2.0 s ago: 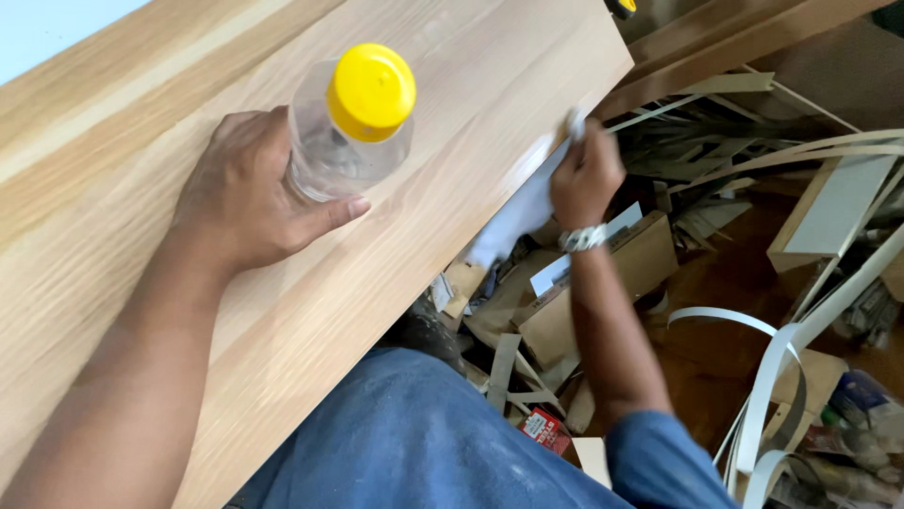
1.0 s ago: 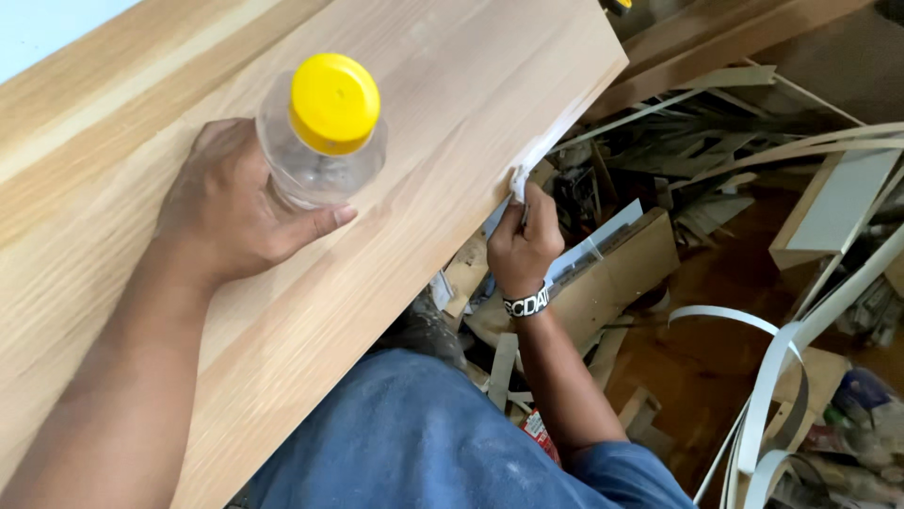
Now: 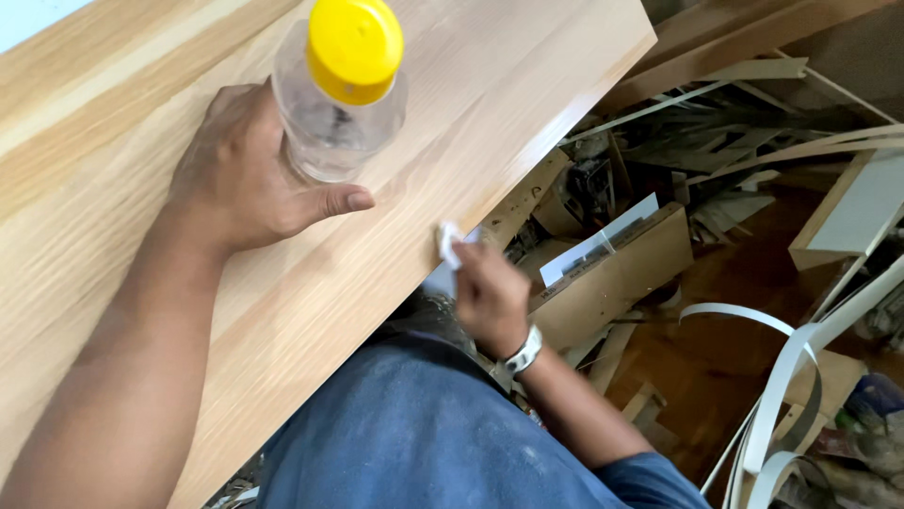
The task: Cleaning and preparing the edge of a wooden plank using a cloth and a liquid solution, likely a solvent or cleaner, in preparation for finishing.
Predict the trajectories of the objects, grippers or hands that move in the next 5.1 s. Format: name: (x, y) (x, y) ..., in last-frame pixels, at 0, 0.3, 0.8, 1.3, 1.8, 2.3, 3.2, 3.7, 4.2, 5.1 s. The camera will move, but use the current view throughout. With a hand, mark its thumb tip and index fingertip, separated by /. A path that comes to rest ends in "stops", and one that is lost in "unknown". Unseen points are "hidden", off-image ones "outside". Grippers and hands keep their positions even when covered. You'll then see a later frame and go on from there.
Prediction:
clear plastic bottle with yellow cap: (340, 96) (364, 95) (388, 98) (386, 98) (375, 92) (379, 92) (369, 102) (365, 101) (367, 92) (356, 96)
white wiping cloth: (446, 257) (536, 175) (499, 203) (501, 203) (466, 242) (472, 235) (464, 291) (619, 102) (621, 83) (477, 219)
left hand: (367, 205)/(307, 103) (371, 203)/(314, 77) (379, 195)/(320, 103) (379, 199)/(323, 74) (373, 210)/(321, 70) (371, 209)/(319, 74) (368, 208)/(316, 75) (368, 208)/(314, 70) (362, 197)/(313, 65) (363, 217)/(304, 59)
right hand: (478, 244)/(469, 245) (556, 155)/(553, 153) (502, 197)/(508, 190) (509, 195)/(507, 185) (468, 233)/(474, 225) (482, 221)/(483, 215) (500, 212)/(501, 219) (658, 48)/(642, 41) (637, 69)/(656, 46) (484, 211)/(483, 204)

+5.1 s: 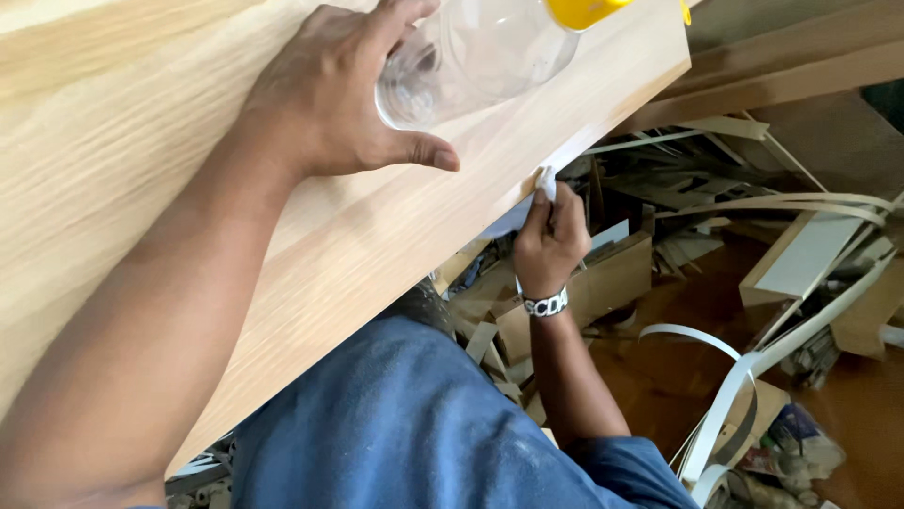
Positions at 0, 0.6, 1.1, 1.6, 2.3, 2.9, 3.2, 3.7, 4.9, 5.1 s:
clear plastic bottle with yellow cap: (483, 51) (461, 64) (448, 67) stops
white wiping cloth: (528, 202) (515, 213) (473, 247) (473, 252) (533, 361) (567, 301) (555, 299) (519, 212) (500, 274) (598, 236)
left hand: (455, 172)/(429, 7) (452, 158)/(392, 52) unknown
right hand: (537, 195)/(535, 189) (524, 205)/(523, 195) (505, 218)/(506, 211) (484, 251)/(475, 242) (524, 379)/(518, 362) (596, 295)/(593, 283) (594, 282)/(592, 275) (510, 220)/(512, 217) (516, 264)/(503, 265) (608, 213)/(601, 207)

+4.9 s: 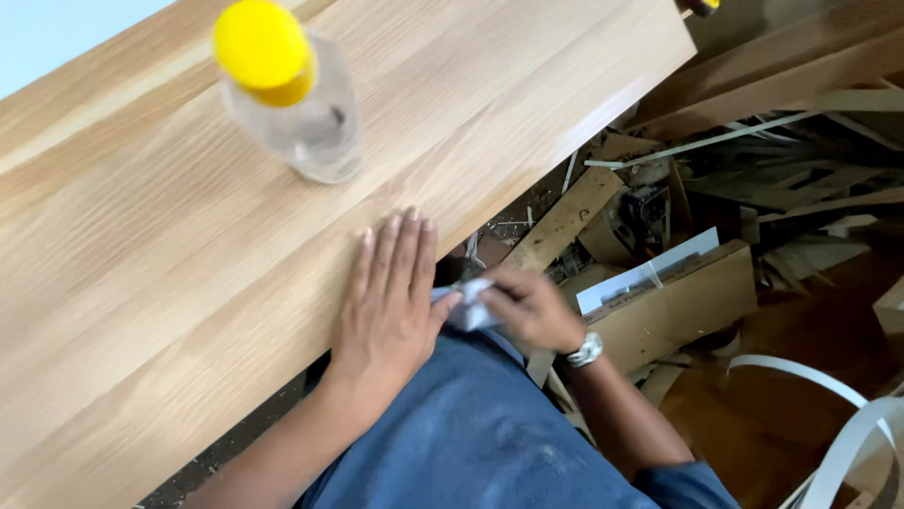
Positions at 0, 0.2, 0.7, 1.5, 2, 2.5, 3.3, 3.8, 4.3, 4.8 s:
white wiping cloth: (469, 303) (595, 254) (692, 214) (599, 127) (456, 233) (475, 233) (451, 262) (767, 33) (664, 83) (659, 121)
left hand: (457, 293)/(430, 226) (497, 258)/(487, 196) (635, 136)/(671, 68) (523, 230)/(532, 189) (427, 313)/(417, 275) (391, 332)/(381, 302) (394, 319)/(381, 301) (473, 236)/(441, 204) (550, 172)/(512, 102) (490, 240)/(457, 190)
right hand: (484, 291)/(473, 292) (604, 228)/(596, 222) (718, 186)/(711, 182) (610, 129)/(611, 123) (482, 227)/(473, 232) (492, 233)/(490, 228) (459, 231)/(459, 228) (757, 33)/(760, 32) (702, 55)/(706, 46) (682, 97)/(689, 94)

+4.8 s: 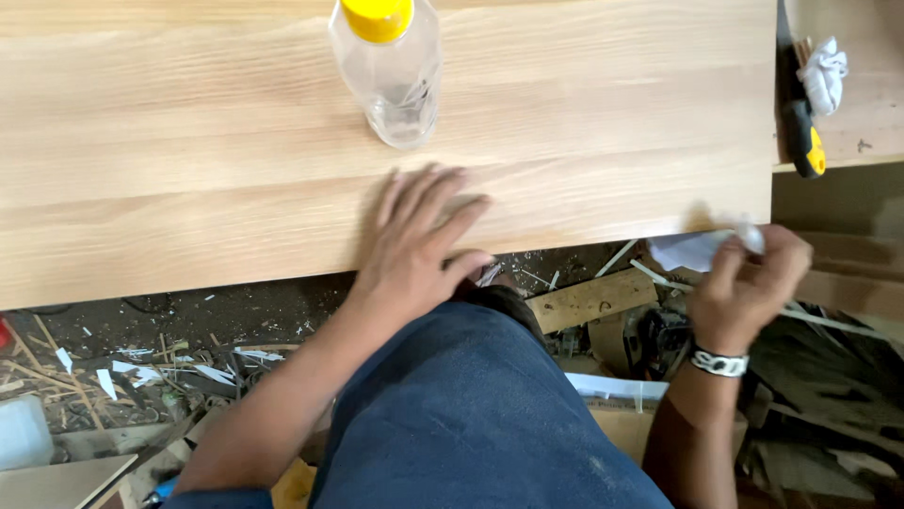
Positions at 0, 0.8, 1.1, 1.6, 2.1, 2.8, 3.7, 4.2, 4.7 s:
clear plastic bottle with yellow cap: (390, 71) (390, 71) (390, 71) (390, 71) (390, 71) (390, 71) (390, 71) (390, 71) (394, 39)
white wiping cloth: (706, 245) (544, 262) (774, 229) (712, 283) (769, 297) (596, 250) (329, 252) (427, 280) (478, 347)
left hand: (491, 257)/(487, 198) (408, 265)/(416, 217) (444, 267)/(425, 218) (681, 232)/(707, 199) (792, 241)/(756, 228) (397, 263)/(373, 209) (54, 310)/outside outside (424, 124)/outside
right hand: (739, 234)/(747, 234) (597, 256)/(578, 249) (799, 234)/(786, 231) (761, 289)/(761, 287) (832, 287)/(829, 283) (604, 233)/(607, 222) (336, 263)/(326, 265) (438, 251)/(448, 243) (522, 325)/(520, 327)

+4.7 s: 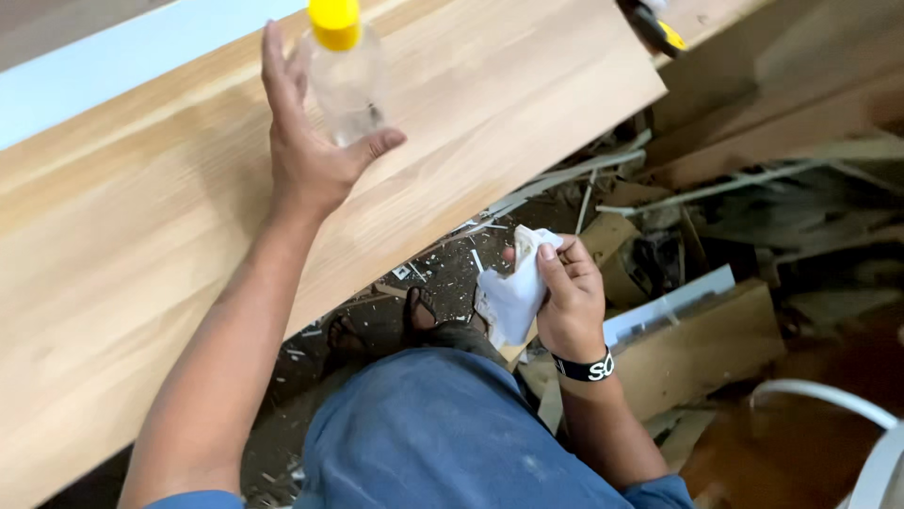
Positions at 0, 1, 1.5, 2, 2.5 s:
clear plastic bottle with yellow cap: (343, 82) (303, 288) (275, 284) (287, 279) (267, 275)
white wiping cloth: (518, 286) (428, 311) (422, 316) (426, 313) (418, 311)
left hand: (395, 127)/(276, 33) (279, 302)/(283, 262) (230, 275)/(274, 253) (251, 266)/(296, 248) (246, 261)/(289, 242)
right hand: (543, 247)/(542, 251) (438, 294)/(441, 270) (435, 290)/(438, 270) (442, 281)/(442, 267) (433, 277)/(435, 269)

